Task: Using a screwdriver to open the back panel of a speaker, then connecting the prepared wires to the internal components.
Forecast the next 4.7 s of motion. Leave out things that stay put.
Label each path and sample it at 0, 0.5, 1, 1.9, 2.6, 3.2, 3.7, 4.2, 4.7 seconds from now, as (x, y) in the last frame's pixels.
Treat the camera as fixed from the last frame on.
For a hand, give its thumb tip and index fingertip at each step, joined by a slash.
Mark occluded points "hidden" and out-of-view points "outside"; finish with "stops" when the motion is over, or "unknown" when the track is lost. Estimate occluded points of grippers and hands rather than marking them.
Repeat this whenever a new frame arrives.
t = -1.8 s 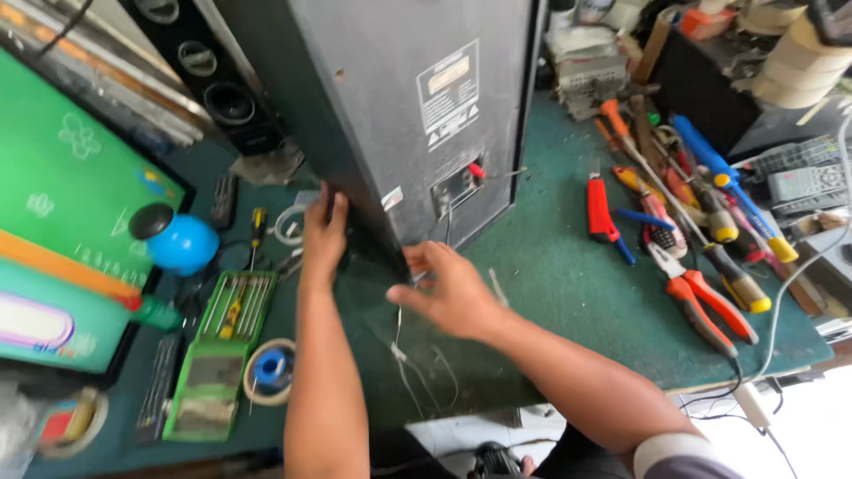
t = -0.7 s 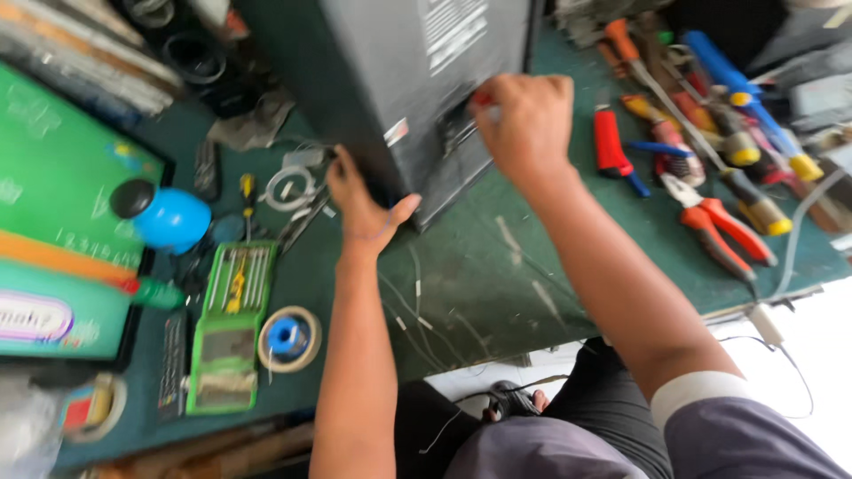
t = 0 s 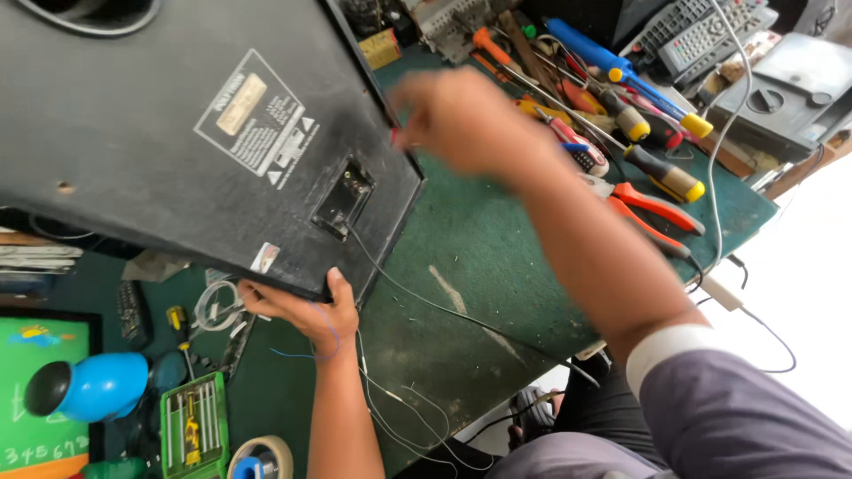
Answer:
black wooden speaker cabinet: (160, 146) (108, 116) (212, 158) (195, 144) (253, 157) (227, 242) (263, 213) stops
grey speaker back panel: (200, 120) (180, 91) (248, 134) (184, 147) (238, 169) (319, 191) (379, 145) (411, 120) (332, 191)
bunch of thin wires: (393, 406) (348, 398) (360, 411) (356, 426) (353, 415) (324, 438) (330, 434) (329, 426) (340, 416)
black power cord: (453, 313) (453, 313) (453, 313) (418, 368) outside stops
left hand: (333, 279)/(247, 285) (329, 289)/(237, 289) (310, 279)/(229, 277) (260, 289)/(199, 291) (265, 286)/(213, 284) (231, 330)/(193, 305) (230, 311)/(197, 300) (238, 305)/(212, 297) (243, 300)/(217, 287)
right hand: (403, 154)/(398, 125) outside (369, 118)/(361, 78) (304, 255)/(311, 280) (364, 185)/(400, 146) (415, 122)/(407, 123) (381, 43)/(388, 63) (370, 25)/(362, 51) (366, 155)/(353, 96)

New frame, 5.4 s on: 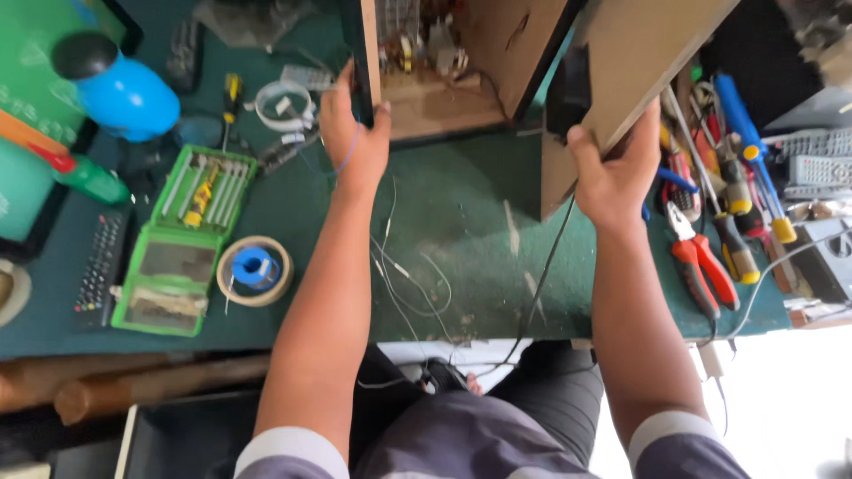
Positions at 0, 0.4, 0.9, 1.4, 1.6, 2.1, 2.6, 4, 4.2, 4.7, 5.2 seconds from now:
black wooden speaker cabinet: (453, 60) (451, 63) (592, 34) stops
grey speaker back panel: (632, 73) (630, 77) (619, 116) (619, 116) (619, 116) (619, 116) (619, 116) (619, 116) (619, 116) (583, 61) (571, 64)
bunch of thin wires: (397, 266) (397, 261) (418, 237) (492, 206) (451, 195) (420, 225) (413, 235) stops
long screwdriver with black and yellow handle: (706, 186) (706, 186) (706, 186) (706, 186) (706, 186) (706, 186) (706, 186) (755, 183) (682, 235) (674, 218) (690, 202)
left hand: (384, 106)/(352, 63) (388, 93)/(350, 54) (356, 87)/(379, 99) (331, 68)/(342, 108) outside/(254, 45) (332, 102)/(284, 127) (503, 151)/(506, 159) (511, 170)/(517, 110) (615, 228)/(607, 250) (587, 144)/(588, 124) (585, 144)/(586, 129)
right hand: (582, 133)/(630, 84) (580, 144)/(624, 106) (727, 164)/(684, 150) (518, 254)/(493, 244) (504, 249)/(480, 233) (467, 259)/(450, 244) (565, 214)/(596, 211) (775, 287)/(783, 280) (742, 326)/(760, 305) (750, 286)/(766, 264) (826, 255)/(776, 252)

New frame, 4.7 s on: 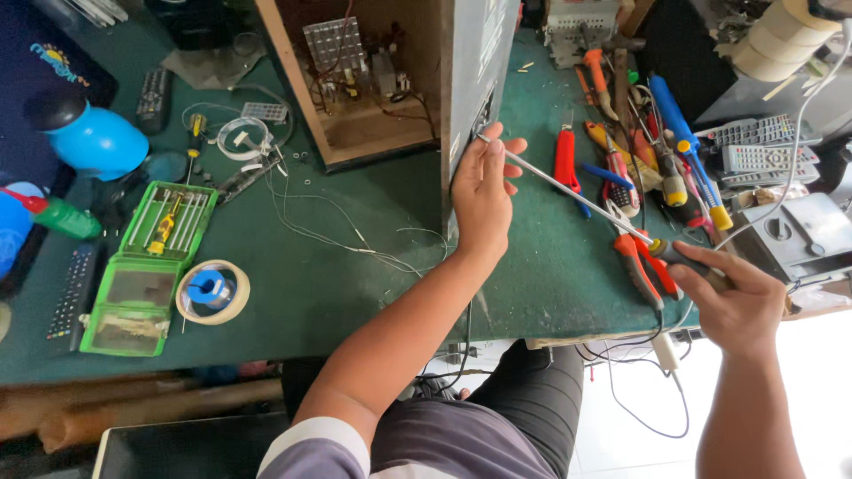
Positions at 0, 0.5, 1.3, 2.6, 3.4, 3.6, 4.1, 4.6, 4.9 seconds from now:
grey speaker back panel: (477, 80) (470, 83) (455, 47) (449, 85) stops
long screwdriver with black and yellow handle: (606, 216) (620, 199) (584, 235) (578, 220) (575, 206) (580, 204) (608, 223) (613, 213) (617, 224)
left hand: (495, 152)/(501, 134) (493, 152)/(502, 139) (424, 145)/(419, 135) (490, 193)/(497, 188) (495, 163)/(491, 150) (506, 159)/(511, 147) (488, 144)/(483, 133) (463, 128)/(476, 123) (461, 125)/(474, 126)
right hand: (675, 273)/(689, 251) (740, 237)/(700, 239) (667, 311)/(634, 264) (615, 284)/(634, 270) (596, 227)/(605, 235) (592, 227)/(618, 228) (557, 216)/(587, 192) (556, 186)/(577, 210) (539, 189)/(565, 206)

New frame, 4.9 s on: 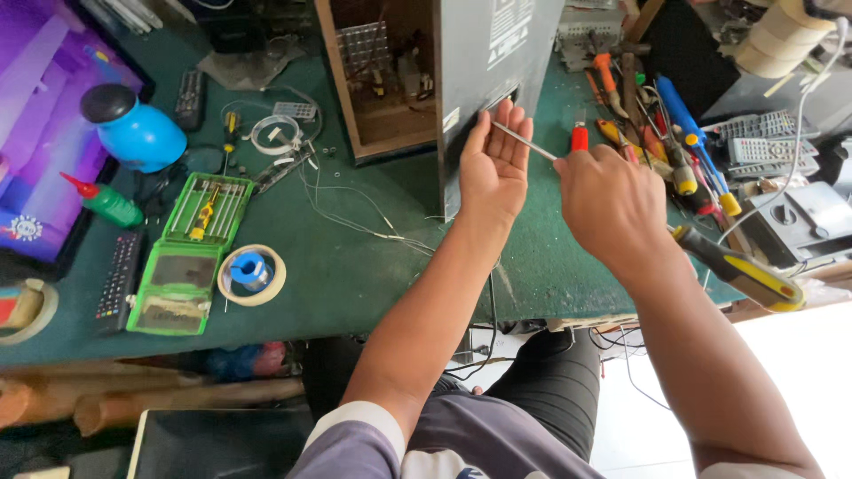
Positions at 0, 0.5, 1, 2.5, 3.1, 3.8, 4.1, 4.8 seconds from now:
long screwdriver with black and yellow handle: (632, 204) (640, 110) (602, 149) (566, 190) (561, 190) (563, 191) (568, 193) (578, 266)
left hand: (487, 117)/(498, 119) (487, 126)/(494, 118) (487, 129)/(492, 121) (476, 125)/(490, 118) (483, 125)/(493, 119) (482, 130)/(494, 118) (496, 134)/(505, 128) (335, 208)/(324, 212)
right hand: (561, 172)/(585, 188) (632, 139)/(647, 147) (558, 226)/(584, 214) (582, 271)/(601, 244) (581, 270)/(597, 245) (582, 271)/(597, 245) (584, 271)/(598, 253) (622, 336)/(641, 323)

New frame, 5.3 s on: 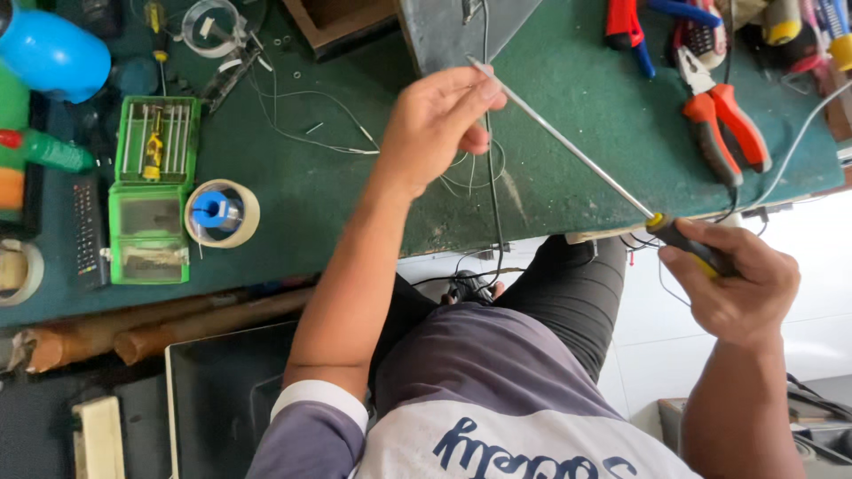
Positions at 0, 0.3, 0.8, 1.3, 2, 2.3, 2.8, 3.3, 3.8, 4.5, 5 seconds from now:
grey speaker back panel: (459, 29) (459, 29) (459, 29) (459, 29) (459, 29) (461, 56) (462, 37) outside outside stops
long screwdriver with black and yellow handle: (606, 176) (609, 148) (621, 141) (629, 145) (635, 126) (636, 124) (653, 118) (660, 108) (656, 84) outside outside
left hand: (493, 96)/(503, 89) (513, 51)/(521, 57) (506, 47)/(516, 69) (506, 58)/(516, 78) (388, 37)/(388, 70) (413, 2)/outside (441, 34)/(443, 13) (448, 35)/(452, 21) (468, 66)/(481, 46) (476, 37)/(486, 23) (489, 40)/(499, 25)
right hand: (669, 254)/(689, 236) (668, 232)/(688, 213) (686, 218)/(706, 196) (713, 203)/(705, 197) (687, 182)/(716, 163) (683, 175)/(675, 142) (677, 118)/(691, 129) (615, 100)/(651, 92) (604, 81)/(630, 95) outside/(768, 9) (620, 129)/(632, 96)

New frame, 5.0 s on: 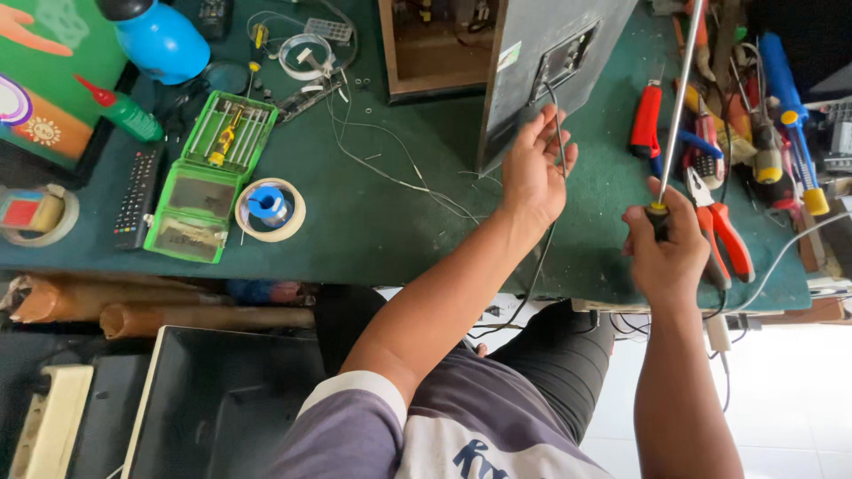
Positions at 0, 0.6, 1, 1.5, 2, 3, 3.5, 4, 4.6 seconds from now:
long screwdriver with black and yellow handle: (676, 120) (682, 194) (667, 191) (662, 181) (646, 187) (628, 197) stops
white charging cable: (792, 242) (792, 242) (792, 242) (792, 242) (792, 242) (792, 242) outside outside (687, 291)
left hand: (542, 122)/(551, 113) (392, 166)/(387, 166) (498, 167)/(518, 150) (627, 168)/(644, 155) (621, 237)/(648, 201) (609, 247)/(631, 214) stops
right hand: (638, 217)/(652, 192) (700, 276)/(728, 256) (679, 274)/(704, 245) (662, 252)/(684, 230) (648, 260)/(654, 236) (734, 222)/(783, 187) outside outside (851, 328)/outside

